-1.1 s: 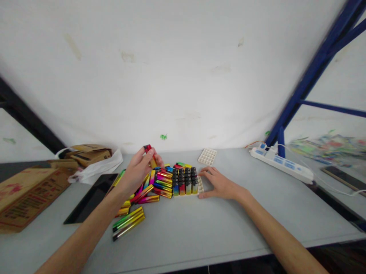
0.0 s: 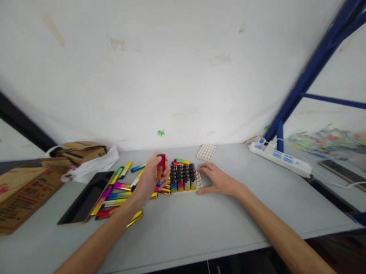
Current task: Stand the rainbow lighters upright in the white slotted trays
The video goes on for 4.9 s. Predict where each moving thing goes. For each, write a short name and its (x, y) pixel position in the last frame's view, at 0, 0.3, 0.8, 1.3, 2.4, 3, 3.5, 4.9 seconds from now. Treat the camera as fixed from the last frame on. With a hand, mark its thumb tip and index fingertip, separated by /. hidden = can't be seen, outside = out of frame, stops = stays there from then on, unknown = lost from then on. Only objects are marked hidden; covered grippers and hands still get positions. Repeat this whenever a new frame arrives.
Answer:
red and gold lighter: (161, 165) (188, 166) (198, 165) (199, 166) stops
blue and gold lighter: (159, 163) (159, 163) (159, 163) (159, 163) hidden (154, 152) (155, 162) (198, 170)
left hand: (164, 156)/(167, 163) (190, 163)/(191, 160) (200, 164)/(200, 164) (201, 164)/(201, 164) (169, 153)/(169, 152) (161, 150)/(162, 150) (164, 157)/(164, 165) (206, 171)/(208, 169)

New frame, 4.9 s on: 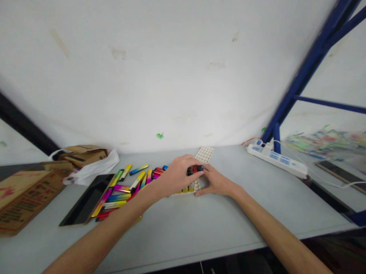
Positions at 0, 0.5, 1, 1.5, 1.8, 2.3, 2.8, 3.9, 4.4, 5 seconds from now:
green and gold lighter: (181, 163) (181, 163) (181, 163) (181, 163) (181, 163) (181, 164) (161, 150) (161, 166) (160, 164) (184, 162)
left hand: (202, 172)/(204, 171) (195, 172)/(197, 173) (200, 171)/(198, 176) (177, 162)/(177, 161) (169, 163)/(171, 158) (175, 163)/(177, 163) (160, 143)/(160, 140) (166, 159)/(161, 171) (166, 158)/(162, 169) (187, 158)/(188, 160)

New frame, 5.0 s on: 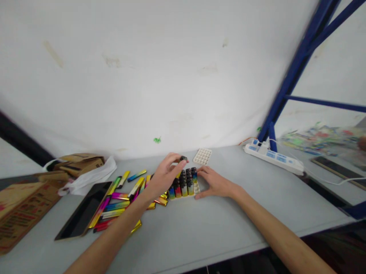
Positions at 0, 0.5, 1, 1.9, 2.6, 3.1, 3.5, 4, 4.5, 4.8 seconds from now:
green and gold lighter: (182, 165) (191, 178) (194, 181) stops
green and gold lighter: (125, 228) (125, 228) (125, 228) (125, 228) (125, 228) (126, 219) (111, 188) (173, 173) (170, 176) (165, 174)
left hand: (185, 161)/(186, 163) (196, 177)/(198, 176) (200, 178)/(199, 179) (133, 200)/(138, 192) (124, 246)/(124, 228) (122, 230)/(121, 217) (115, 180)/(116, 182) (176, 161)/(180, 176) (178, 164)/(171, 182) (179, 167)/(168, 179)

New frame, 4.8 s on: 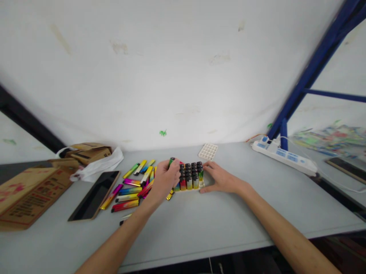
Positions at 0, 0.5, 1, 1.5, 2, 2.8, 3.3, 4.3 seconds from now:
green and gold lighter: (171, 166) (169, 165) (169, 159) (199, 171) (201, 179) stops
left hand: (185, 160)/(174, 172) (181, 159)/(171, 172) (179, 155)/(173, 160) (206, 167)/(208, 166) (202, 176)/(203, 178) (173, 161)/(172, 161) (159, 172)/(157, 167) (146, 153)/(144, 151)

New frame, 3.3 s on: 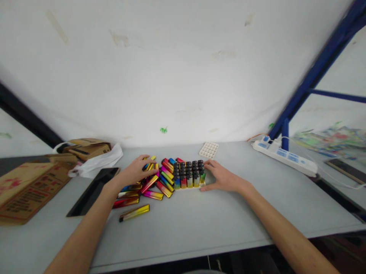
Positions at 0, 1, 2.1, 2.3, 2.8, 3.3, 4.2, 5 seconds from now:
magenta and gold lighter: hidden (146, 156) (148, 165) (148, 165) (169, 161) (203, 180) (210, 181) (243, 171)
white slotted tray with lighters: (190, 180) (190, 180) (190, 180) (190, 180) (190, 180) (190, 180) (197, 181) (230, 170)
white slotted tray: (209, 150) (209, 150) (209, 150) (209, 150) (209, 150) (209, 150) (209, 150) (202, 145)
left hand: (159, 170)/(157, 164) (146, 151)/(144, 148) (152, 156)/(150, 169) (152, 156)/(150, 169) (171, 156)/(175, 157) (205, 180)/(206, 177) (184, 160)/(188, 155) (202, 153)/(198, 147)
right hand: (202, 193)/(198, 170) (202, 193)/(198, 170) (202, 193)/(198, 170) (202, 193)/(198, 170) (201, 194)/(197, 170) (202, 194)/(198, 172) (209, 193)/(205, 171) (240, 180)/(240, 167)

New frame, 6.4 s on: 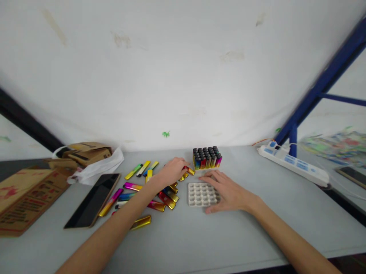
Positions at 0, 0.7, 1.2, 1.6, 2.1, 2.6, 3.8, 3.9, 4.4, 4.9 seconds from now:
white slotted tray: (204, 194) (202, 189) (204, 182) (204, 185) stops
red and gold lighter: (179, 162) (173, 155) (175, 162) (172, 167) (178, 168) (189, 175) stops
silver and gold lighter: (140, 223) (140, 223) (140, 223) (140, 223) (140, 223) (140, 223) (138, 227) (138, 221) (170, 178) (172, 185)
right hand: (208, 216)/(199, 180) (204, 206)/(198, 179) (207, 197)/(202, 172) (206, 199)/(201, 174) (208, 204)/(201, 174) (210, 204)/(203, 174) (209, 201)/(203, 177) stops

